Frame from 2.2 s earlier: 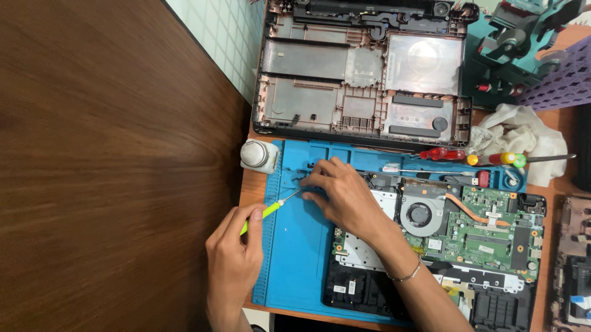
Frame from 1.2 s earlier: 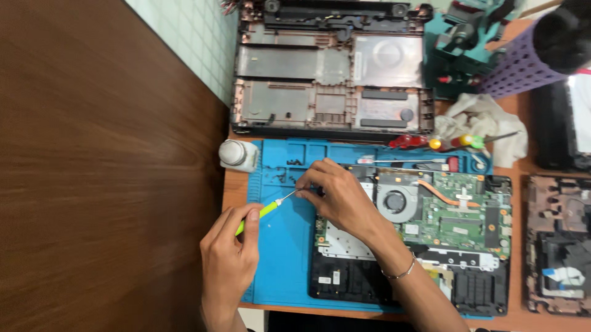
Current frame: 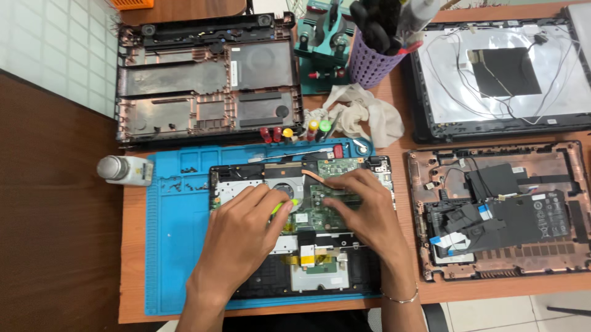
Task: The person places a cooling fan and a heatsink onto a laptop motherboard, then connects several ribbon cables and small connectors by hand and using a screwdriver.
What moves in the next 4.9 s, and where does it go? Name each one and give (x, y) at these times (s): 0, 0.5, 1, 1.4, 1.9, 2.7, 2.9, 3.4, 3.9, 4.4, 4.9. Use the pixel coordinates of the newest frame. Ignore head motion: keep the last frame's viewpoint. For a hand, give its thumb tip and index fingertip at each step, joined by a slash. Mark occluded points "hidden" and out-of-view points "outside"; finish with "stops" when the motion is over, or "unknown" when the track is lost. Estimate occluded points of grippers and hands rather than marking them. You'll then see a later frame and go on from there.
lime green screwdriver: (290, 204) (326, 195) hidden hidden hidden hidden hidden hidden hidden hidden hidden
left hand: (288, 207)/(281, 205) (325, 201)/(317, 198) (329, 199)/(329, 192) (320, 201)/(330, 191) (322, 200)/(328, 191) (320, 204)/(334, 188) (325, 200)/(332, 187) (332, 200)/(343, 185) (335, 197)/(340, 185) (332, 201)/(339, 185) (327, 211)/(344, 187)
right hand: (324, 203)/(327, 181) (354, 192)/(354, 181) (355, 192)/(357, 181) (355, 191)/(357, 180) (355, 190)/(357, 179) (354, 191)/(356, 181) (354, 191)/(356, 180) (357, 194)/(358, 180) stops

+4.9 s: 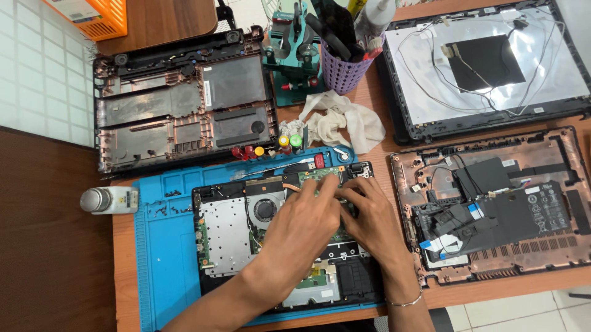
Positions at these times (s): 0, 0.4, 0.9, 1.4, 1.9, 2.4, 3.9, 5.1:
left hand: (306, 229)/(320, 203) (310, 220)/(320, 199) (309, 213)/(317, 198) (304, 222)/(314, 199) (310, 215)/(317, 195) (306, 212)/(307, 197) (304, 217)/(305, 202) (147, 244)/(145, 243)
right hand: (340, 207)/(337, 192) (341, 207)/(339, 192) (335, 207)/(336, 194) (335, 208)/(334, 192) (336, 209)/(336, 194) (335, 210)/(335, 196) (333, 210)/(332, 197) (242, 227)/(241, 206)

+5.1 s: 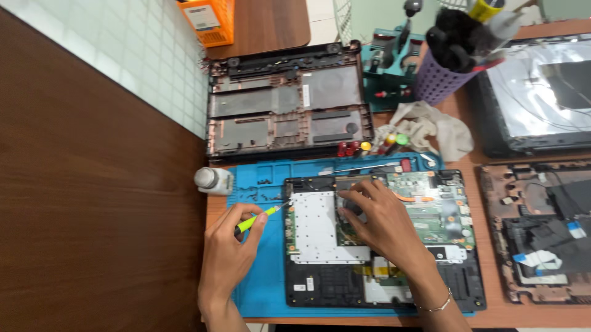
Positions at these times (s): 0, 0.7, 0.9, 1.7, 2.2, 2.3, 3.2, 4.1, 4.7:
lime green screwdriver: (260, 217) (233, 215) (235, 214) (239, 212) (240, 216) (242, 217) (244, 215) (262, 218) (321, 224)
tiny screw: hidden hidden hidden hidden (269, 199) (270, 200) (275, 199) (293, 204) (346, 212)
left hand: (263, 215)/(258, 215) (233, 214)/(232, 213) (236, 214)/(234, 213) (238, 211)/(235, 211) (237, 217)/(236, 214) (238, 219)/(238, 216) (238, 216)/(238, 215) (256, 219)/(253, 219) (319, 227)/(312, 221)
right hand: (342, 213)/(343, 194) (284, 209)/(282, 191) (281, 210)/(279, 191) (278, 209)/(277, 192) (272, 208)/(271, 194) (272, 207)/(272, 197) (278, 206)/(275, 197) (295, 208)/(291, 200) (352, 217)/(349, 207)

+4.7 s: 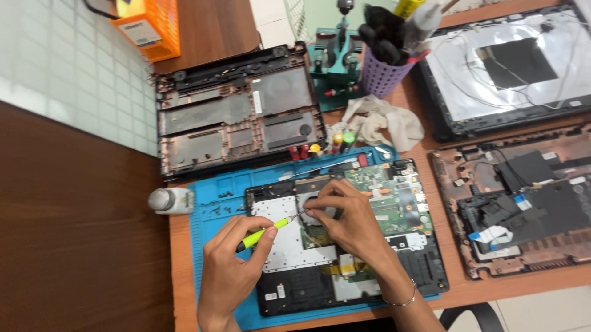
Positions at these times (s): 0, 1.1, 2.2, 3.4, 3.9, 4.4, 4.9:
lime green screwdriver: (275, 227) (394, 199) hidden hidden hidden hidden hidden
left hand: (273, 231)/(267, 226) (406, 199)/(397, 195) (409, 203)/(414, 192) (401, 198)/(402, 195) (403, 198)/(405, 190) stops
right hand: (311, 215)/(306, 206) (422, 200)/(415, 189) (421, 197)/(416, 186) (422, 196)/(418, 186) stops

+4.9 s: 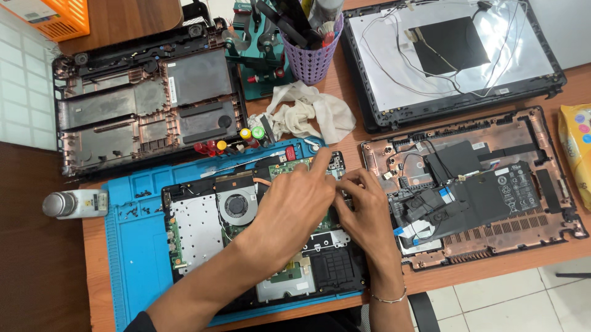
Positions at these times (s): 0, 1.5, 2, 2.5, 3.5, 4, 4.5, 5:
left hand: (305, 200)/(310, 187) (307, 204)/(317, 186) (307, 203)/(311, 191) (303, 200)/(308, 187) (302, 206)/(311, 193) (306, 201)/(309, 187) (317, 203)/(318, 192) (311, 200)/(314, 190)

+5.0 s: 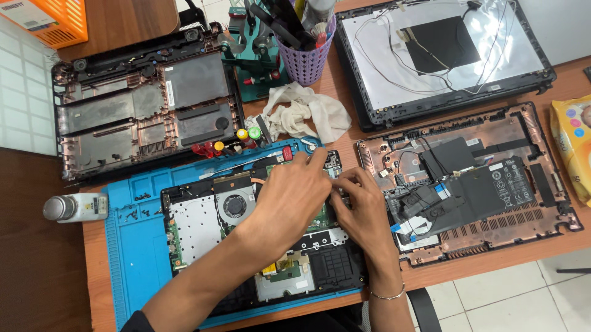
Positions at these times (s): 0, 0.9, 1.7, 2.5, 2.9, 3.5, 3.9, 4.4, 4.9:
left hand: (307, 197)/(309, 186) (258, 203)/(261, 204) (287, 198)/(289, 193) (308, 197)/(314, 185) (296, 200)/(311, 181) (303, 196)/(312, 186) (303, 196)/(313, 182) (306, 185)/(304, 180) (301, 188)/(300, 184)
right hand: (334, 191)/(332, 180) (330, 202)/(313, 188) (331, 196)/(320, 185) (335, 193)/(333, 179) (335, 193)/(335, 180) (336, 193)/(336, 180) (336, 190)/(336, 180) (337, 190)/(333, 180) (336, 191)/(330, 180)

